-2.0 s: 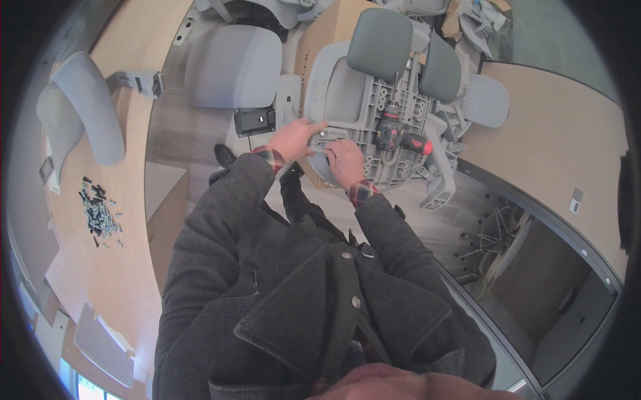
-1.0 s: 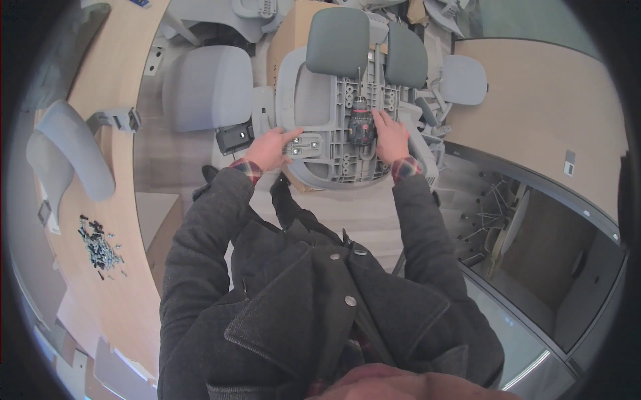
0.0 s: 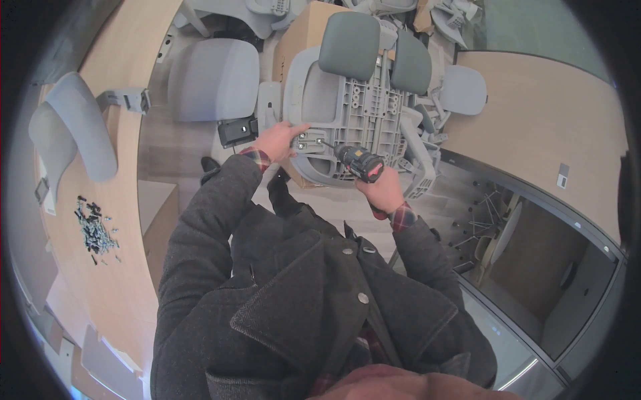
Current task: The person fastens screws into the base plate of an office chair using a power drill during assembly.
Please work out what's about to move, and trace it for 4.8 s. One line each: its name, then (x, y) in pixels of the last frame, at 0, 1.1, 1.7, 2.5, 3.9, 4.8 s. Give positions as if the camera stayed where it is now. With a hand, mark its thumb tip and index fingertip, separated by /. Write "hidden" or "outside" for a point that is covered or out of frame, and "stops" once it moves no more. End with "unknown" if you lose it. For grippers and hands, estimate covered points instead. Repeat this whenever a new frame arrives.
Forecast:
black and red cordless drill: (362, 164) (349, 158) (343, 162) (339, 153) (335, 163) (322, 165)
right hand: (358, 182)/(364, 180) (357, 175)/(364, 176) (360, 171)/(346, 157) (346, 171)/(357, 169) (344, 178)/(348, 173) (340, 177)/(333, 165)

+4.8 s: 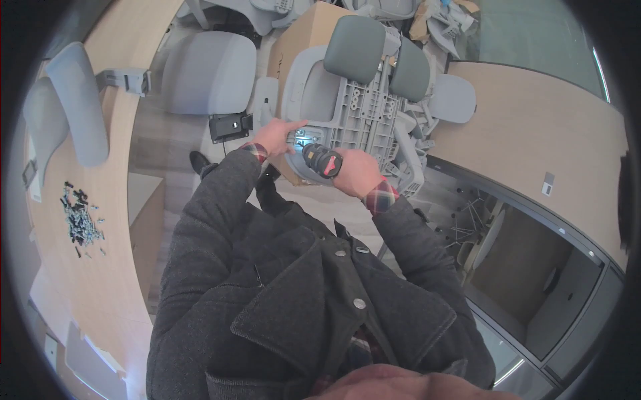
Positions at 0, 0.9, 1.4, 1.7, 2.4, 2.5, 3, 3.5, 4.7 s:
black and red cordless drill: (322, 161) (369, 124) (365, 121) (368, 126) stops
gray chair armrest with mounting bracket: (409, 155) (409, 155) (409, 155) (409, 155) (409, 155) (409, 155) (409, 155) (409, 155) (433, 162)
small handful of screws: hidden hidden hidden hidden hidden (92, 208) (97, 219) (119, 241) (419, 247)
left hand: (293, 151)/(306, 122) (295, 152)/(302, 121) (169, 226)/(166, 223) (109, 253)/(106, 254) (109, 256)/(109, 253) (109, 259)/(111, 256) (110, 266)/(113, 263) (106, 258)/(108, 254) (432, 183)/(426, 174)
right hand: (339, 174)/(332, 162) (363, 139)/(374, 122) (367, 138)/(378, 113) (290, 141)/(288, 120) (102, 211)/(100, 207) (100, 207)/(101, 206) (105, 220)/(103, 222) (115, 236)/(110, 239) (426, 237)/(420, 234)

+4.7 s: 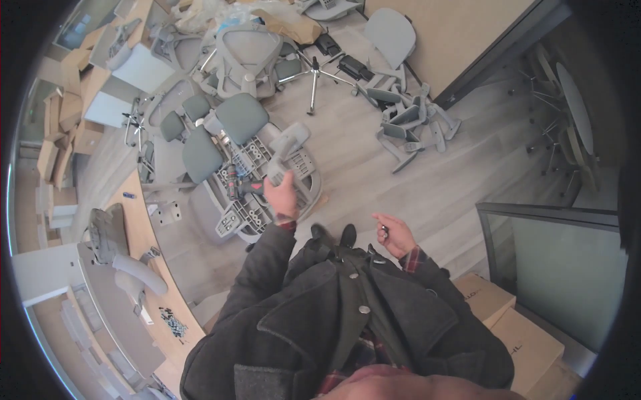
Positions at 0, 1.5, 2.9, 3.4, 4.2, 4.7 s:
gray chair armrest with mounting bracket: (284, 156) (307, 156) stops
small handful of screws: (385, 231) (358, 154) (315, 149) (312, 153) (311, 153) (314, 158)
left hand: (293, 173)/(287, 173) (307, 172)/(298, 156) (306, 169)/(292, 158) stops
right hand: (381, 214)/(374, 215) (350, 150)/(349, 151) (310, 152)/(312, 152) (309, 157)/(309, 157) (314, 151)/(310, 153) (316, 158)/(314, 158)

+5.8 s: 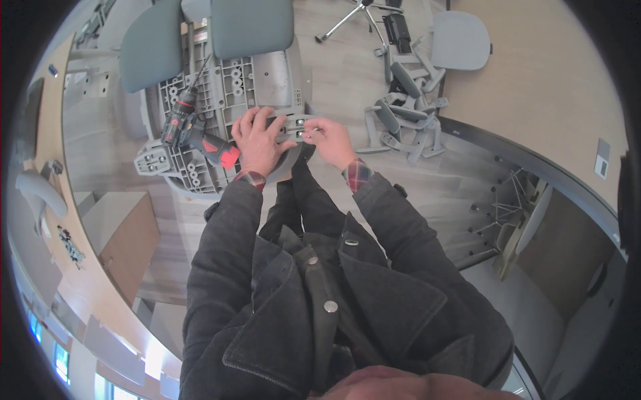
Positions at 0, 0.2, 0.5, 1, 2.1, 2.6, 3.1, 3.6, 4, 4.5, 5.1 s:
black and red cordless drill: (190, 128) (190, 128) (190, 128) (190, 128) (181, 124) (302, 124) (353, 148) (343, 146) (337, 142) (349, 150) (345, 155)
small handful of screws: (309, 131) (305, 131) (291, 132) (286, 132) (298, 128) stops
left hand: (296, 142)/(286, 121) (296, 142)/(285, 120) (294, 137)/(284, 122) (283, 133)/(283, 124) (293, 144)/(284, 121) (281, 141)/(278, 124) (292, 144)/(282, 123) stops
right hand: (309, 136)/(306, 132) (306, 134)/(302, 132) (294, 132)/(288, 129) (289, 130)/(287, 136) (193, 154)/(185, 109) (272, 155)/(277, 115) (354, 177)/(348, 170) (349, 167)/(352, 166) (344, 162)/(349, 160) (351, 173)/(360, 172) (349, 177)/(356, 174)

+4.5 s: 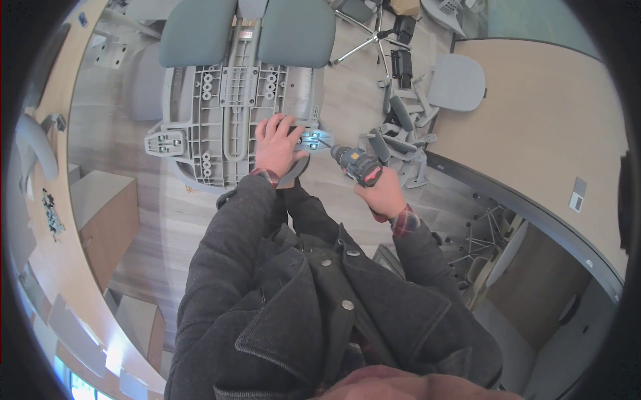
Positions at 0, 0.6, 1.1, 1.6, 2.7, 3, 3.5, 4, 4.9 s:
black and red cordless drill: (359, 166) (353, 171) (346, 166) (341, 173) (327, 163) (327, 161) (357, 166) (358, 163) (343, 169)
right hand: (359, 186)/(368, 186) (356, 190)/(362, 188) (353, 183)/(359, 183) (346, 183)/(353, 184) (339, 176)/(338, 175) (339, 174)/(339, 174) (353, 184)/(360, 181) (357, 184)/(356, 183) (348, 178)/(347, 166)

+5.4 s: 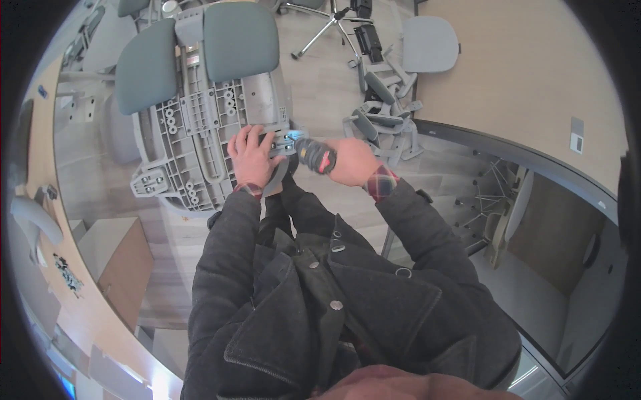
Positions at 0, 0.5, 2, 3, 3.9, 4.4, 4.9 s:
black and red cordless drill: (316, 156) (331, 162) (347, 162) (264, 145) (253, 169) (244, 164) (248, 160)
black chair tilt mechanism: hidden hidden (153, 205) (153, 205) (162, 161) (139, 184) (109, 267)
left hand: (280, 158)/(271, 136) (281, 158)/(270, 137) (282, 157)/(267, 139) (174, 239)/(176, 240) (170, 169)/(172, 173) (152, 185)/(158, 197) (117, 275)/(108, 282)
right hand: (324, 161)/(321, 156) (336, 177)/(350, 174) (351, 181)/(342, 163) (249, 174)/(270, 138) (243, 175)/(263, 153) (231, 174)/(256, 151) (230, 178)/(259, 161)

